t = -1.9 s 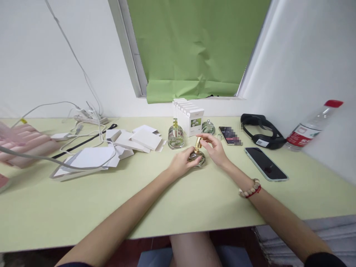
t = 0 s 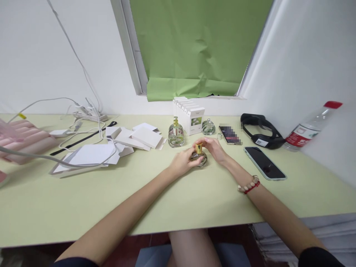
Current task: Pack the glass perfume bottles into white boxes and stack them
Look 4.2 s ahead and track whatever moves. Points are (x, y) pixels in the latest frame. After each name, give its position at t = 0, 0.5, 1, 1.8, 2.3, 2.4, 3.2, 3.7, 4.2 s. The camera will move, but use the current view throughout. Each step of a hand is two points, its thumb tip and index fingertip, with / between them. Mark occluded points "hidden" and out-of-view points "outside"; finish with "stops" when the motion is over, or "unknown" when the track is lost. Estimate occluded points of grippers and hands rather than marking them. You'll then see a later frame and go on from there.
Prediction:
round glass perfume bottle: (199, 159) (199, 159) (195, 153) (182, 143) (179, 141) (178, 140) (174, 138) stops
gold perfume cap: (199, 149) (199, 150) (195, 144) (183, 136) (178, 134) (177, 133) (174, 130) stops
left hand: (202, 158)/(199, 153) (202, 159)/(199, 152) (198, 152)/(193, 149) (189, 145)/(175, 130) (180, 142)/(175, 130) (179, 141)/(173, 129) (196, 162)/(202, 158) (196, 161)/(203, 158) (194, 159)/(199, 151)
right hand: (203, 137)/(197, 144) (202, 140)/(199, 148) (199, 144)/(193, 139) (199, 147)/(194, 145) (200, 146)/(195, 146) (200, 147)/(195, 147) (207, 140)/(206, 131) (207, 135)/(209, 124) (206, 137)/(203, 136)

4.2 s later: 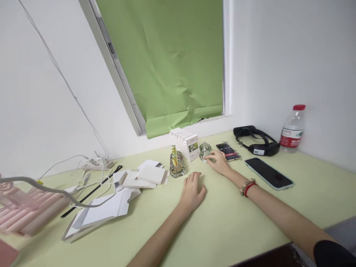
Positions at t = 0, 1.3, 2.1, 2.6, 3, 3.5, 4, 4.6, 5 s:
round glass perfume bottle: (206, 155) (205, 184) (205, 184) (205, 184) (205, 184) (205, 184) (205, 184) stops
left hand: (202, 186)/(204, 176) (206, 181)/(204, 179) (209, 183)/(207, 178) (209, 184)/(206, 178) (209, 184)/(206, 176) (210, 183)/(207, 176) (209, 183)/(207, 179) (210, 183)/(206, 182) (211, 187)/(205, 182)
right hand: (208, 159)/(205, 159) (201, 171)/(200, 171) (201, 174)/(201, 174) (202, 173)/(198, 167) (204, 172)/(203, 170) (202, 175)/(204, 173) (202, 171)/(201, 172) (202, 171)/(200, 173) (216, 162)/(212, 154)

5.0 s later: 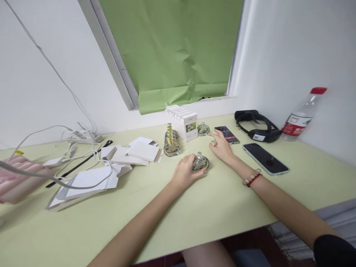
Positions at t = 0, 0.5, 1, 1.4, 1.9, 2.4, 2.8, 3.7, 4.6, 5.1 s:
round glass perfume bottle: (200, 163) (200, 163) (200, 163) (200, 163) (201, 163) (200, 164) (198, 165) (178, 160) (172, 153) (173, 153)
silver perfume cap: (214, 142) (215, 142) (210, 138) (199, 150) (200, 155) (199, 155) (199, 157) (174, 153) (169, 145) (169, 145)
left hand: (204, 168)/(198, 163) (204, 169)/(197, 164) (205, 169)/(198, 163) (205, 169)/(198, 163) (205, 169)/(199, 162) (205, 169)/(199, 162) (203, 169)/(197, 162) (176, 161)/(173, 158) (174, 154)/(158, 142) (178, 156)/(179, 152)
right hand: (211, 144)/(208, 136) (214, 144)/(212, 136) (210, 133)/(210, 132) (199, 147)/(197, 145) (199, 147)/(199, 151) (197, 142)/(199, 151) (194, 148)/(203, 155) (197, 148)/(194, 149) (193, 152)/(191, 155) (206, 146)/(203, 144)

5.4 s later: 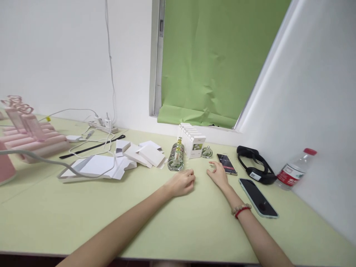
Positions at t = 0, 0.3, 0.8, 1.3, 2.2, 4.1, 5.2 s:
right hand: (210, 170)/(209, 163) (211, 167)/(208, 165) (233, 157)/(233, 154) (195, 179)/(196, 165) unknown

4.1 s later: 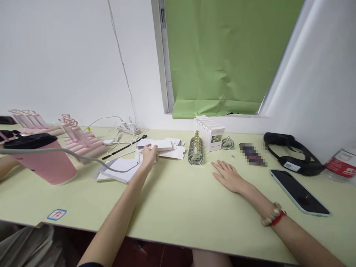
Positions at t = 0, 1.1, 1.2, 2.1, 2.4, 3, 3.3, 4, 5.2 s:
plain white box: hidden (165, 139) (164, 139) (164, 140) (163, 141) (162, 150) (162, 153) (160, 151) (160, 151)
white box with green picture: (216, 139) (216, 139) (216, 139) (216, 139) (216, 139) (216, 139) (216, 139) (216, 139) (224, 122)
right hand: (214, 173)/(213, 163) (217, 150)/(223, 137) (213, 146)/(221, 135) (225, 143)/(227, 137) (232, 142)/(237, 134) (236, 132)/(238, 126) (235, 133)/(236, 129) (232, 135)/(233, 131) (216, 130)/(227, 109)

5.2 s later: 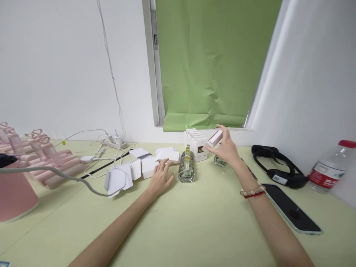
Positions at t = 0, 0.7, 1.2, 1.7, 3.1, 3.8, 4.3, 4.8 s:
white box with green picture: (215, 138) (205, 152) (205, 152) (202, 154) (211, 177) stops
white box with green picture: hidden hidden hidden hidden (183, 138) (164, 159) stops
left hand: (171, 173)/(173, 163) (178, 175)/(180, 169) (178, 175)/(181, 168) (181, 181)/(183, 167) (178, 179)/(180, 169) (178, 181)/(180, 179) (176, 179)/(179, 176) (175, 178)/(178, 175)
right hand: (207, 146)/(218, 126) (212, 153)/(224, 138) (223, 163)/(226, 158) (194, 147)/(202, 134) (181, 143)/(186, 132) (167, 146)/(162, 142) (189, 146)/(197, 136) (190, 138)/(191, 121)

